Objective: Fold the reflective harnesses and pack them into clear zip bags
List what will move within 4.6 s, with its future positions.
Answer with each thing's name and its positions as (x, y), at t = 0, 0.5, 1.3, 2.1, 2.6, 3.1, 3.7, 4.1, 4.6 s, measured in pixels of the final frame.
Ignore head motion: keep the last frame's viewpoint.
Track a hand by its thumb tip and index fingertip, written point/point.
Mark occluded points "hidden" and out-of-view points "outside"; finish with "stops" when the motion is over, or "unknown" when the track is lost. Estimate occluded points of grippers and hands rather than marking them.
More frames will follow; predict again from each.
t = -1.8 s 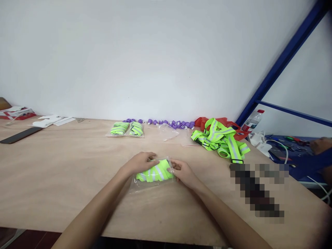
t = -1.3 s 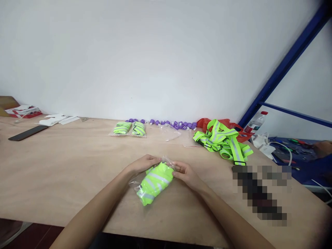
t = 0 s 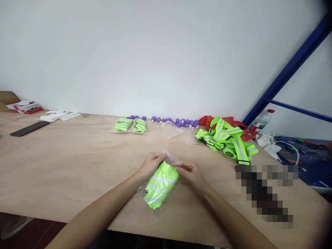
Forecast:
clear zip bag with folded reflective harness: (161, 185) (159, 186) (170, 177) (170, 180) (170, 182) (172, 185) (173, 190) stops
left hand: (169, 153)/(169, 164) (170, 154)/(169, 164) (171, 155)/(174, 157) (169, 152)/(170, 161) (170, 154)/(171, 159) (173, 159)/(175, 161) (178, 168)/(178, 166) stops
right hand: (175, 168)/(171, 166) (174, 171)/(170, 169) (183, 157)/(182, 159) (182, 156)/(179, 161) (182, 158)/(180, 162) (180, 159)/(182, 165) stops

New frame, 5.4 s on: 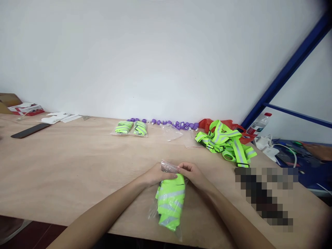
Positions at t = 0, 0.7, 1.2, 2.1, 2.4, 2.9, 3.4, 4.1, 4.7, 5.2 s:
clear zip bag with folded reflective harness: (170, 199) (171, 190) (168, 181) (161, 154) (160, 149) (159, 146) (159, 140) (160, 135) (157, 132) (156, 133)
empty clear zip bag: (172, 133) (172, 133) (172, 133) (172, 133) (172, 133) (171, 132) (175, 129) (179, 138) (173, 154) (175, 153)
left hand: (179, 178)/(180, 175) (174, 178)/(178, 175) (172, 173)/(174, 170) (166, 171)/(166, 156) (159, 159)/(163, 154) (159, 157)/(160, 159) (160, 157)/(162, 145) (165, 151)/(168, 144) (157, 144)/(162, 137) (169, 154)/(168, 152)
right hand: (176, 168)/(178, 174) (178, 163)/(179, 169) (180, 162)/(183, 168) (187, 155)/(183, 158) (182, 151)/(180, 153) (172, 144)/(170, 137) (175, 142)/(178, 131) (178, 154)/(180, 140) (181, 168)/(173, 162) (187, 163)/(180, 159)

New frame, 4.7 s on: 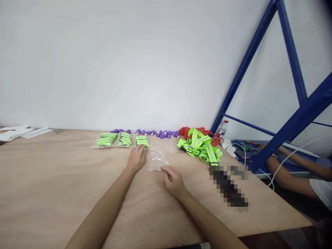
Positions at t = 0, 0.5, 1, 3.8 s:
neon green reflective harness: (200, 144) (200, 144) (200, 144) (164, 170)
left hand: (143, 153)/(147, 146) (154, 161)/(154, 160) (147, 152)/(147, 159) (148, 157)/(152, 164)
right hand: (166, 172)/(159, 168) (170, 167)/(164, 165) (160, 173)/(161, 176) (183, 56)/(186, 56)

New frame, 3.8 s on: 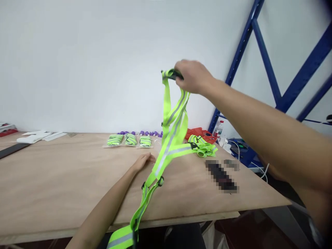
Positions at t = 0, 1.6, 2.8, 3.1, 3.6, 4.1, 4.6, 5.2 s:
neon green reflective harness: (165, 154) (155, 167) (158, 169) (158, 167) (155, 163) (153, 162) (153, 161) (155, 163)
left hand: (152, 152)/(155, 158) (146, 145)/(150, 148) (148, 161)/(145, 164) (146, 155)/(144, 159) (140, 152)/(138, 158) (138, 155)/(136, 160) (136, 152)/(139, 153) (144, 163)/(144, 163)
right hand: (175, 74)/(178, 73) (168, 149)/(167, 150) (166, 159)/(167, 159) (170, 155)/(173, 157) (179, 151)/(178, 153) (178, 153)/(175, 151) (163, 163)/(161, 155) (169, 161)/(169, 162)

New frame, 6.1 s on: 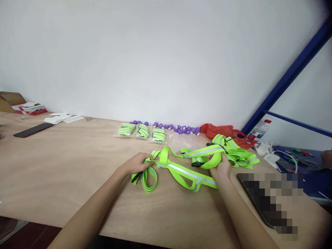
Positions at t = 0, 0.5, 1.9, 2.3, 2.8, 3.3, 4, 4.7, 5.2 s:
neon green reflective harness: (175, 167) (176, 167) (176, 164) (175, 162) (177, 163) (173, 159) (167, 174) (168, 171) (169, 173)
left hand: (153, 163)/(155, 165) (159, 161)/(156, 167) (152, 169)/(159, 157) (144, 160)/(146, 156) (151, 161)/(145, 166) (140, 145)/(141, 146) (129, 151)/(128, 152) (146, 149)/(139, 153) (157, 169)/(151, 167)
right hand: (221, 150)/(215, 152) (192, 157)/(191, 151) (200, 151)/(199, 158) (201, 151)/(199, 158) (200, 151)/(198, 157) (200, 154)/(198, 161) (183, 163)/(183, 167) (182, 165)/(181, 169) (181, 166)/(180, 169)

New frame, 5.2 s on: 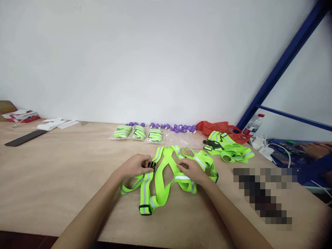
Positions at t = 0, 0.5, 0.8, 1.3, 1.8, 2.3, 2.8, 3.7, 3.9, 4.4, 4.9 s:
neon green reflective harness: (166, 173) (166, 173) (165, 174) (166, 174) (163, 176) (162, 176) (163, 177) (166, 176) (166, 180) (168, 183) (167, 183)
left hand: (153, 169)/(148, 168) (154, 162)/(147, 169) (152, 165)/(148, 165) (159, 169)/(157, 174) (146, 162)/(144, 157) (147, 161)/(144, 160) (151, 160)/(144, 160) (131, 146)/(131, 127) (139, 155)/(140, 131) (150, 201)/(147, 184) unknown
right hand: (178, 165)/(177, 168) (180, 163)/(179, 167) (180, 162)/(179, 165) (187, 160)/(184, 153) (200, 169)/(191, 156) (188, 162)/(183, 157) (187, 154)/(184, 156) (191, 162)/(190, 159) (190, 160)/(192, 160) (190, 158)/(195, 159) (194, 150)/(199, 155)

